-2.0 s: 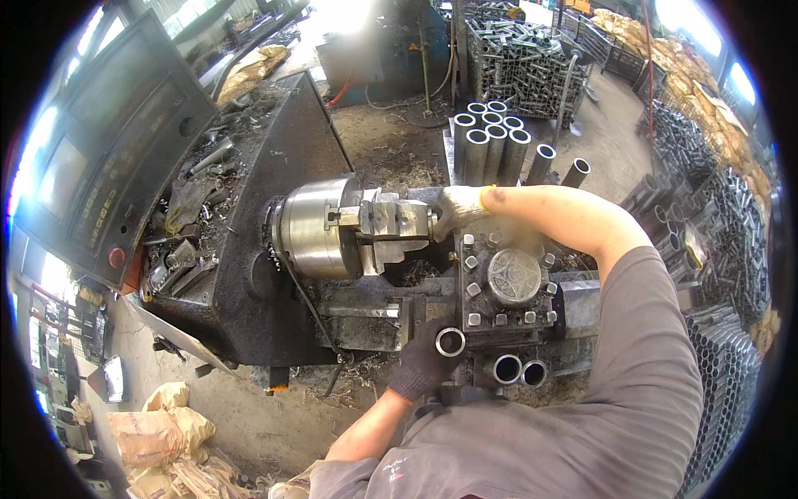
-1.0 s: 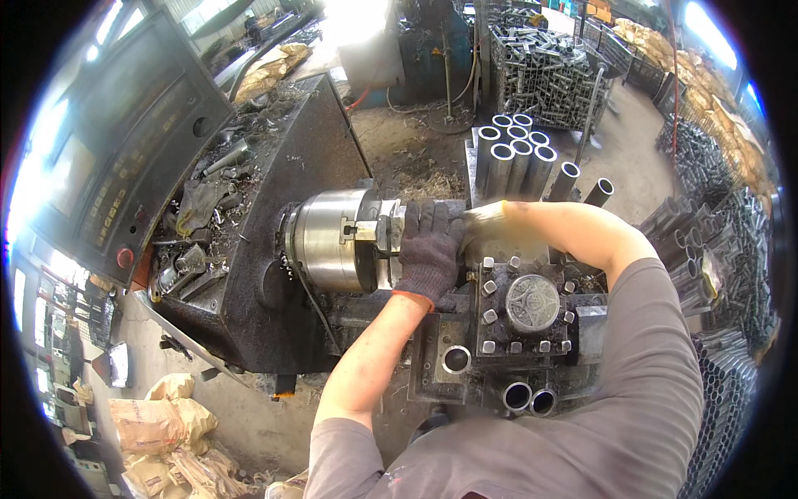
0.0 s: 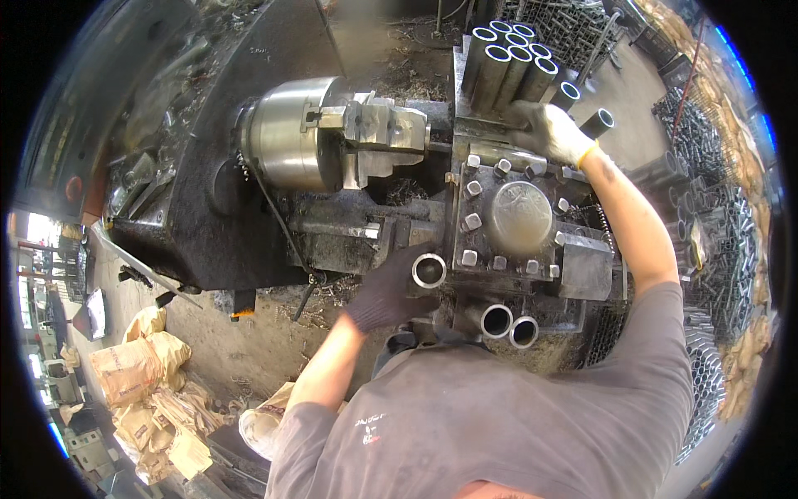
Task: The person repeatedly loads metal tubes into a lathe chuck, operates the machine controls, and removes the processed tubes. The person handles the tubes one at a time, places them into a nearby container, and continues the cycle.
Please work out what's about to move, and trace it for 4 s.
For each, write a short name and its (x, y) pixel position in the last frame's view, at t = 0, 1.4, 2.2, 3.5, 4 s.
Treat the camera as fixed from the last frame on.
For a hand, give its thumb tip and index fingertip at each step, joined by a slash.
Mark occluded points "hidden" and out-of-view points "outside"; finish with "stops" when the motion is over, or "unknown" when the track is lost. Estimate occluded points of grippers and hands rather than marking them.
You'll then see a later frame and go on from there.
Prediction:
steel tube: (428, 272) (458, 143) (430, 126) hidden hidden
steel tube: (486, 127) hidden (592, 118) (338, 443) outside
left hand: (429, 290)/(423, 248) (223, 321)/(240, 325) (147, 244)/(128, 236) (376, 462)/(377, 461) (453, 475)/(458, 472)
right hand: (515, 143)/(508, 119) (483, 159)/(476, 133) (580, 136)/(587, 122) (355, 453)/(334, 433) outside

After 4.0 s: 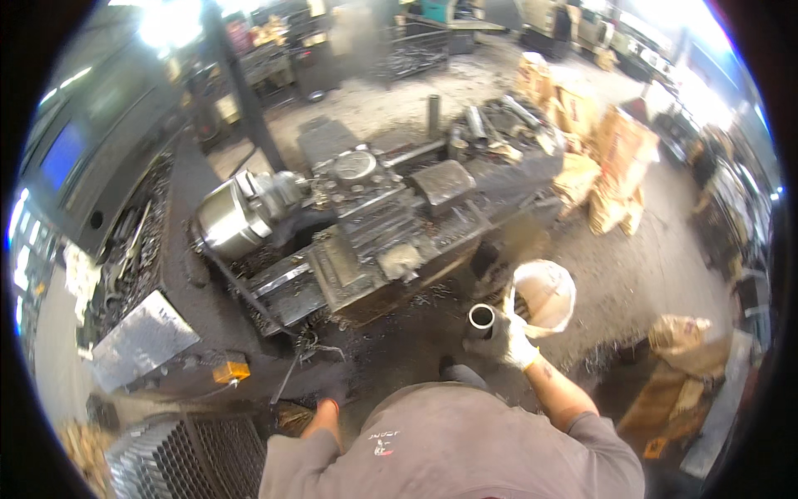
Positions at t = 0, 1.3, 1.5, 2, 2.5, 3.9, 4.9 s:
steel tube: (480, 323) (399, 240) stops
steel tube: hidden (298, 178) (299, 181) (302, 186) (326, 192) (459, 209) hidden
left hand: (345, 382)/(338, 380) (298, 386)/(290, 384) (316, 383)/(310, 380) (302, 306)/(287, 298) (314, 195)/(298, 169) (424, 169)/(433, 171) (272, 146)/(261, 128)
right hand: (466, 344)/(473, 316) (318, 206)/(306, 214) (311, 166)/(304, 170) (318, 191)/(318, 184) (335, 189)/(339, 191) (471, 255)/(467, 230) (528, 254)/(531, 243)

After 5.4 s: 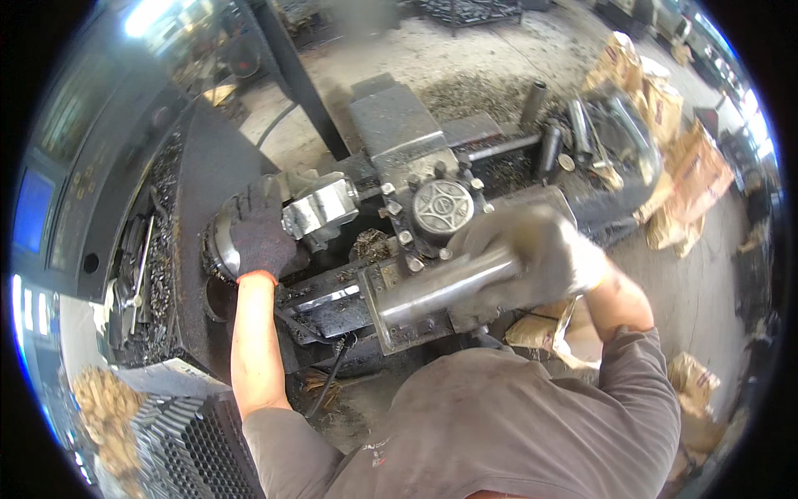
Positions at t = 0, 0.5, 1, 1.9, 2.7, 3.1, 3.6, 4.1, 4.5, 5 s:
steel tube: (449, 284) (385, 177) (348, 178) (350, 184) hidden hidden hidden hidden hidden hidden
left hand: (292, 229)/(273, 176) (304, 324)/(300, 317) (271, 404)/(280, 406) (171, 167)/(131, 154) outside (528, 443)/(533, 435) outside (627, 465)/(626, 456) (633, 466)/(630, 464) (541, 439)/(540, 434)
right hand: (489, 274)/(472, 249) (424, 172)/(423, 169) (351, 193)/(336, 172) (484, 307)/(464, 296) (388, 417)/(380, 418) (394, 371)/(392, 368) (350, 473)/(354, 471) outside outside outside

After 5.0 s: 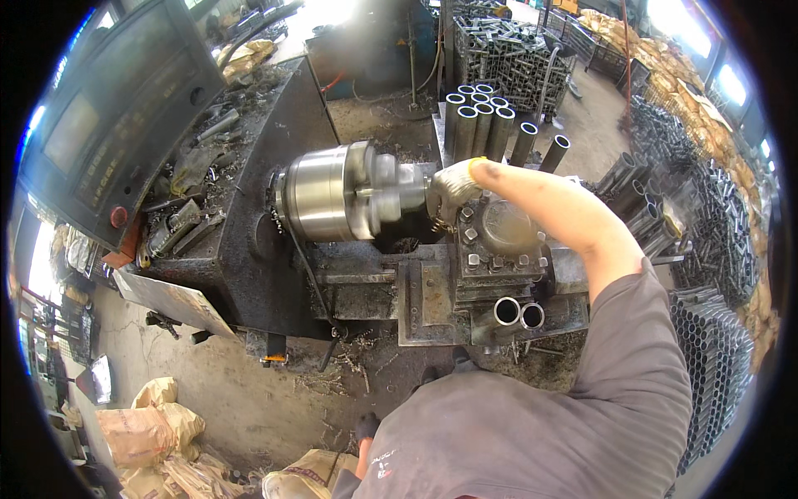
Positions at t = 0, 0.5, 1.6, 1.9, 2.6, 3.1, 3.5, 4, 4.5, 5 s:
steel tube: (424, 182) (423, 175) (513, 177) hidden hidden hidden hidden hidden hidden (494, 177)
steel tube: (497, 319) (497, 319) (497, 319) (476, 322) (464, 154) (451, 190) (449, 191) (449, 191) (421, 183) (428, 184)
left hand: (373, 415)/(373, 417) (349, 392)/(350, 393) (452, 314)/(448, 282) (483, 335)/(481, 301) (433, 235)/(423, 208) (384, 294)/(377, 278) (249, 373)/(267, 377) (247, 370)/(264, 377) (249, 368)/(261, 377) (243, 367)/(237, 371)
right hand: (449, 222)/(437, 217) (436, 181)/(442, 170) (519, 187)/(519, 171) (523, 161)/(515, 145) (495, 168)/(499, 154) (479, 200)/(483, 190) (472, 207)/(477, 193) (470, 204)/(471, 190) (416, 205)/(403, 183) (516, 191)/(516, 177)

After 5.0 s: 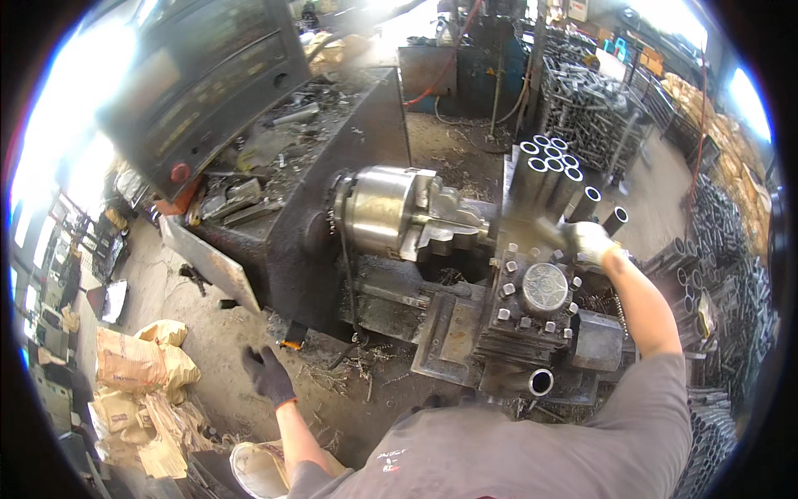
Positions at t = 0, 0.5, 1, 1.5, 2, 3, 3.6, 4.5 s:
steel tube: (549, 233) (688, 264) (617, 432) (413, 478) outside outside stops
left hand: (258, 341)/(251, 343) (220, 162)/(205, 131) (395, 360)/(390, 342) (419, 480)/(408, 463) outside outside unknown
right hand: (566, 252)/(569, 238) (661, 271)/(666, 255) (587, 439)/(597, 410) outside outside unknown

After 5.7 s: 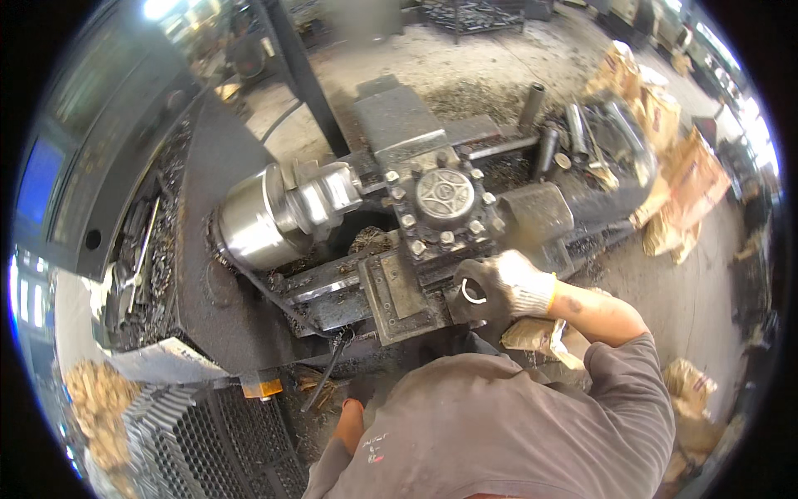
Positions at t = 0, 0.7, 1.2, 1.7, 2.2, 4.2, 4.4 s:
steel tube: (468, 297) (391, 170) (351, 169) (355, 176) (355, 176) hidden hidden
steel tube: hidden hidden hidden hidden hidden (145, 424) (177, 443)
left hand: (374, 383)/(370, 383) (289, 402)/(297, 398) (266, 401)/(273, 393) (227, 306)/(199, 298) (251, 210)/(220, 192) outside/(395, 498) outside
right hand: (469, 300)/(463, 278) (431, 170)/(430, 159) (357, 186)/(340, 158) (509, 198)/(481, 176) (496, 271)/(472, 256) (153, 427)/(153, 424) (180, 441)/(183, 442)

